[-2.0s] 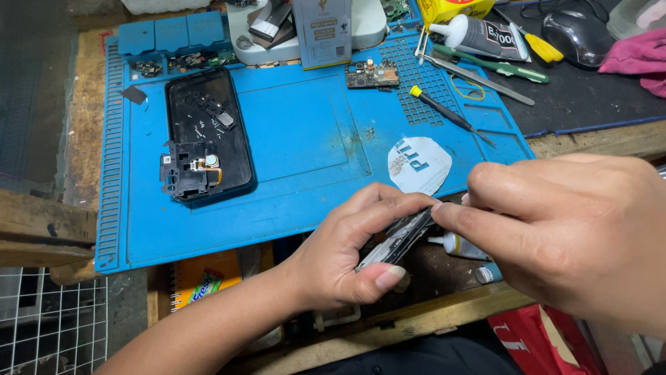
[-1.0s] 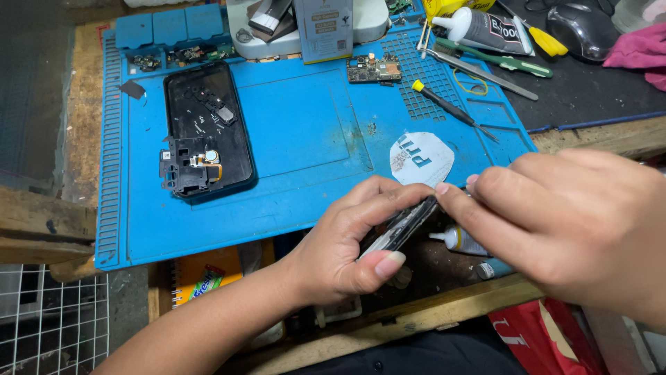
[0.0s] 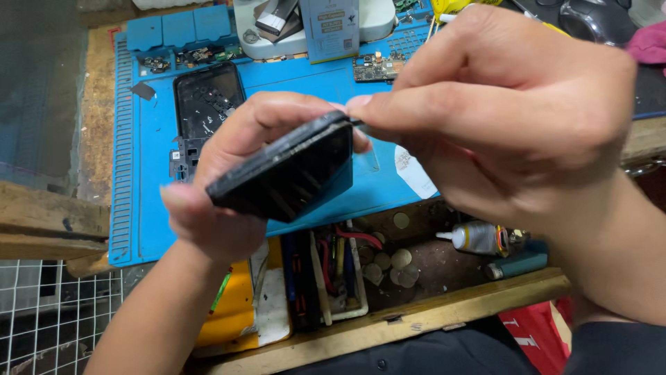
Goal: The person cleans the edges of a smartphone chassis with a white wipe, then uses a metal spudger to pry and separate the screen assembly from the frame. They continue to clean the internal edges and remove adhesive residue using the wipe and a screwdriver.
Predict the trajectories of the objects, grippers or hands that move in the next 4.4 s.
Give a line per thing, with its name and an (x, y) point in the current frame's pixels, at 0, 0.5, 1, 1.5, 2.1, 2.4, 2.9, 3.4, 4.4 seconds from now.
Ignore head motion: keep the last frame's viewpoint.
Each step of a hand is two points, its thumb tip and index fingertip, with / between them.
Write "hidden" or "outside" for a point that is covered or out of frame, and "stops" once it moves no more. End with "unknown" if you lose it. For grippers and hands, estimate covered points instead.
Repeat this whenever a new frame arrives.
black smartphone chassis with screen: (291, 172) (327, 149) (334, 146) (361, 131) (355, 140) (355, 133) (356, 137) (351, 143) (361, 148)
slim metal utility knife: (359, 123) (398, 125) (433, 128) (465, 130) (461, 129) (463, 129) (474, 132) (505, 123) (472, 142)
left hand: (171, 197)/(330, 126) (269, 128)/(314, 105) (288, 139)/(334, 96) (307, 144)/(342, 83) (299, 144)/(345, 91) (288, 147)/(331, 105) (281, 152)/(333, 97) (298, 141)/(340, 96) (313, 166)/(343, 96)
right hand: (404, 120)/(369, 103) (411, 133)/(389, 113) (401, 139)/(385, 128) (396, 137)/(377, 118) (396, 138)/(381, 126) (397, 134)/(388, 119) (401, 133)/(391, 118) (437, 121)/(421, 108) (426, 141)/(408, 109)

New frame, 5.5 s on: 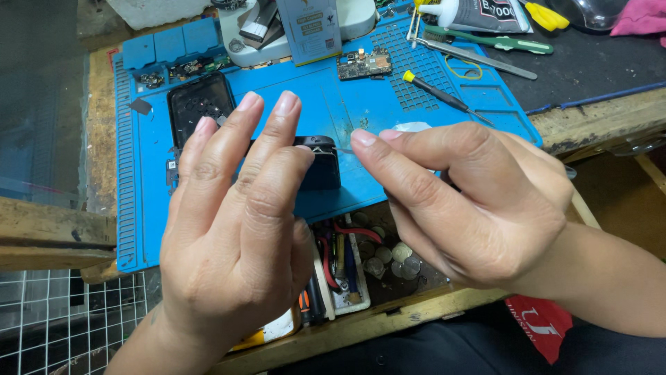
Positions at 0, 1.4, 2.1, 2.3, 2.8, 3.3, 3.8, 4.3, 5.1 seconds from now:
black smartphone chassis with screen: (321, 165) (324, 143) (335, 145) (337, 147) (332, 151) (317, 170) (315, 168) (310, 149) (301, 116)
slim metal utility knife: (447, 167) (447, 142) (449, 129) (456, 135) (466, 139) (428, 145) (421, 134) (406, 122) (421, 154)
left hand: (270, 190)/(293, 143) (290, 155)/(288, 111) (301, 167)/(306, 121) (305, 168)/(311, 126) (298, 166)/(303, 124) (270, 202)/(289, 151) (279, 183)/(297, 142) (287, 152)/(282, 101) (314, 120)/(283, 92)
right hand: (397, 164)/(362, 138) (385, 137)/(350, 101) (377, 137)/(357, 116) (393, 156)/(362, 124) (391, 149)/(355, 123) (378, 155)/(339, 144) (376, 147)/(338, 138) (352, 129)/(334, 113) (364, 153)/(341, 133)

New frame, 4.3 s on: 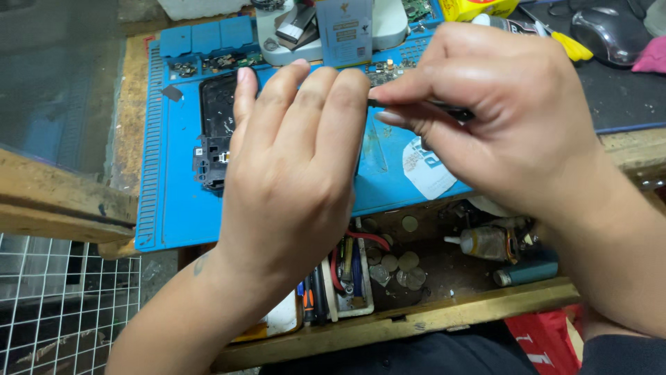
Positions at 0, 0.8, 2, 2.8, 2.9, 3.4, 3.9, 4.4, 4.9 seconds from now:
black smartphone chassis with screen: (366, 125) (362, 94) (344, 105) (345, 105) (346, 103) (347, 100) (347, 105) (348, 104) (342, 100)
slim metal utility knife: (456, 112) (464, 146) (446, 150) (433, 124) (434, 122) (449, 142) (419, 134) (424, 123) (445, 139)
left hand: (345, 126)/(353, 75) (372, 100)/(352, 68) (349, 100)/(342, 79) (346, 105)/(339, 84) (347, 104)/(341, 83) (352, 102)/(345, 78) (349, 102)/(342, 78) (350, 104)/(347, 79) (346, 108)/(342, 83)
right hand: (401, 115)/(388, 97) (406, 141)/(390, 117) (388, 135)/(381, 127) (387, 136)/(380, 124) (383, 133)/(378, 122) (389, 130)/(391, 127) (389, 132)/(381, 130) (384, 130)/(371, 132) (394, 137)/(383, 131)

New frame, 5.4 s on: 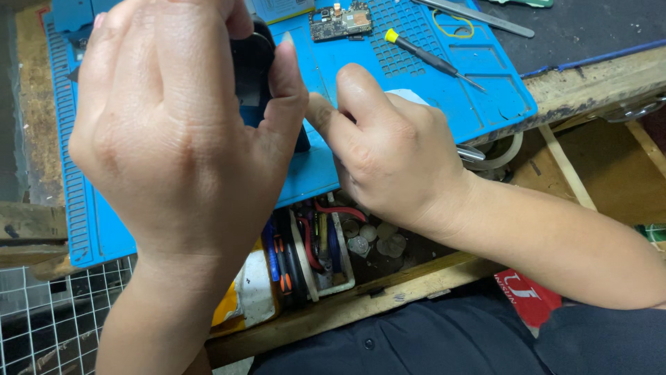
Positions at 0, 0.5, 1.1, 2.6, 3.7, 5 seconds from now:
black smartphone chassis with screen: (253, 83) (257, 88) (242, 94) (244, 114) (259, 110) (250, 100)
slim metal utility knife: (395, 135) (390, 153) (406, 139) (378, 130) (374, 113) hidden
left hand: (256, 94)/(232, 63) (261, 97)/(237, 65) (249, 107)/(224, 74) (246, 125)/(223, 89) (253, 127)/(235, 91) (240, 126)/(218, 88)
right hand: (335, 131)/(303, 97) (342, 166)/(323, 153) (345, 160)/(335, 154) (342, 134)/(306, 92) (318, 124)/(321, 133) (369, 175)/(326, 130)

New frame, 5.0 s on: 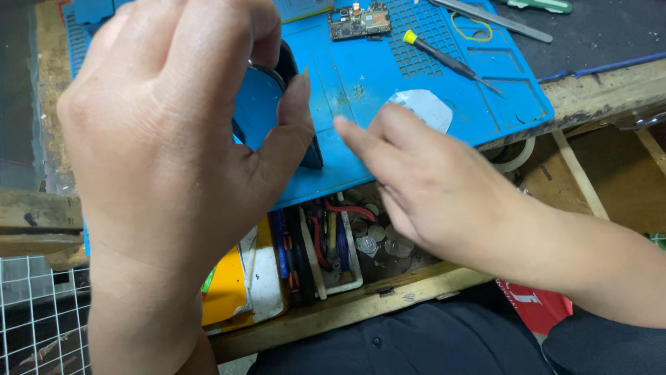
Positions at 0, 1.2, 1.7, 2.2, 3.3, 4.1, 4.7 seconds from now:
black smartphone chassis with screen: (265, 99) (263, 111) (264, 117) (267, 116) (231, 157) (257, 123) (259, 125)
slim metal utility knife: hidden (380, 130) (378, 112) (423, 146) (537, 66) (546, 66) (560, 67)
curved metal tweezers: (492, 19) (492, 19) (492, 19) (492, 19) (462, 24) (532, 104) (420, 197)
left hand: (254, 125)/(236, 87) (257, 121)/(247, 82) (257, 117)/(246, 78) (259, 119)/(242, 88) (250, 160)/(194, 144) (231, 101)/(194, 69) (219, 107)/(184, 78)
right hand: (377, 177)/(335, 131) (357, 135)/(343, 132) (340, 138)/(336, 131) (381, 141)/(374, 119) (488, 42)/(486, 18) (499, 105)/(492, 88) (339, 164)/(332, 146)

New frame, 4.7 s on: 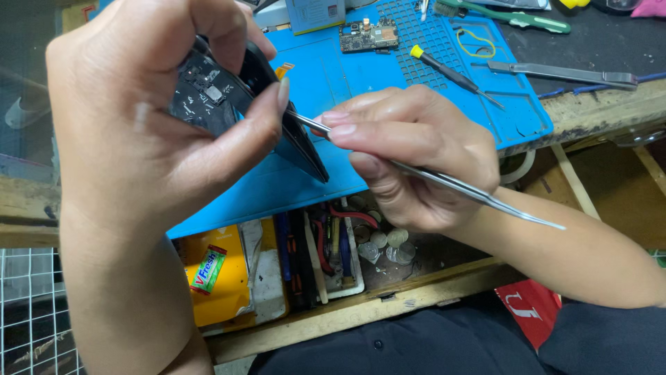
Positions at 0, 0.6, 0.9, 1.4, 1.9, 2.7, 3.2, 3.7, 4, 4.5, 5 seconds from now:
black smartphone chassis with screen: (279, 117) (263, 108) (264, 102) (278, 106) (269, 109) (287, 118) (299, 139) (279, 135) (339, 97) (403, 72) (367, 122)
curved metal tweezers: (427, 174) (367, 234) (369, 208) (394, 164) (398, 183) (393, 191) (436, 112) (353, 126) (452, 99) (474, 76) outside
left hand: (243, 99)/(214, 69) (240, 104)/(213, 72) (243, 106)/(220, 74) (259, 104)/(237, 70) (265, 106)/(247, 70) (291, 119)/(272, 87) (313, 147)/(279, 107) (317, 177)/(217, 10) (383, 125)/(292, 32) (414, 104)/(352, 55) (396, 174)/(369, 35)
right hand: (352, 154)/(346, 136) (324, 200)/(307, 175) (311, 177)/(296, 158) (324, 144)/(315, 131) (344, 176)/(323, 145) (360, 192)/(346, 187) (392, 121)/(383, 76) (311, 190)/(284, 111) (381, 119)/(371, 77) (427, 82)/(422, 53) outside/(665, 51)

